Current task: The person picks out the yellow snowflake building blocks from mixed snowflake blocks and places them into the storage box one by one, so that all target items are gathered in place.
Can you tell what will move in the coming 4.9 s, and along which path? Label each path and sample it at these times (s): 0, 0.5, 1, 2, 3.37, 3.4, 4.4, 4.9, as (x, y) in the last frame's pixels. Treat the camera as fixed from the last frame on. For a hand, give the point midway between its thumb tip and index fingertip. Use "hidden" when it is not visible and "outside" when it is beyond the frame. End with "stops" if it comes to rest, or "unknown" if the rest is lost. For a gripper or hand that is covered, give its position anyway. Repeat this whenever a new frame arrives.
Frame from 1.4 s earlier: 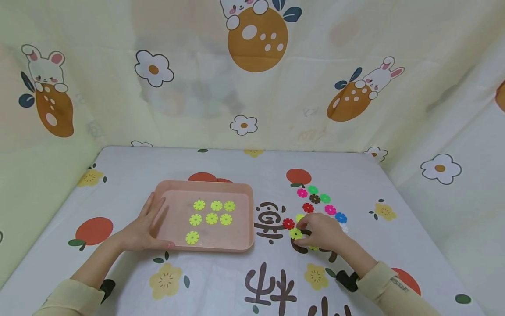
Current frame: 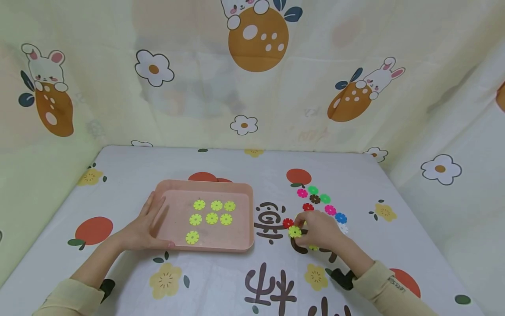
yellow snowflake block: (294, 232) (282, 227) (256, 222) (214, 232) (209, 237) stops
right hand: (303, 233) (289, 229) (263, 223) (225, 233) (221, 232) (221, 232) (257, 217) (280, 215)

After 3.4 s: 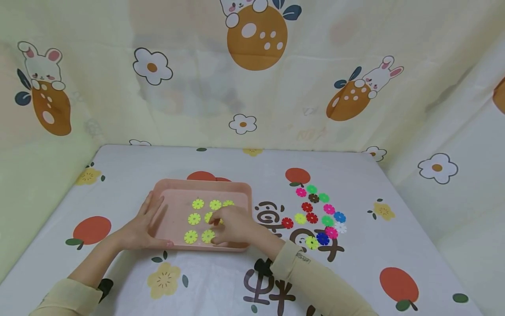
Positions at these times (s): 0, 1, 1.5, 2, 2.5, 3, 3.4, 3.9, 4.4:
right hand: (220, 231) (256, 216) (279, 214) (297, 213) (303, 217) stops

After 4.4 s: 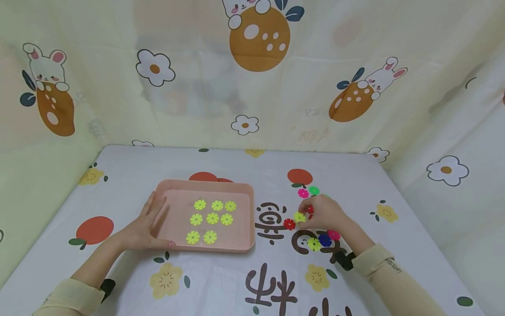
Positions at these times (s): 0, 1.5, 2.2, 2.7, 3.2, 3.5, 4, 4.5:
yellow snowflake block: (300, 217) (236, 222) (226, 235) stops
right hand: (306, 219) (245, 223) (234, 235) (234, 235) (236, 230) (243, 225) (260, 223) (288, 224)

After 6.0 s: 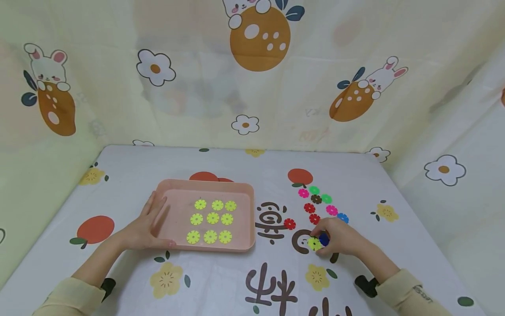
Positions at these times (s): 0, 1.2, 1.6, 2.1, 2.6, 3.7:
yellow snowflake block: (315, 243) (301, 233) (280, 223) (253, 218) (240, 220) (239, 228)
right hand: (318, 242) (306, 233) (286, 224) (260, 219) (247, 221) (248, 227)

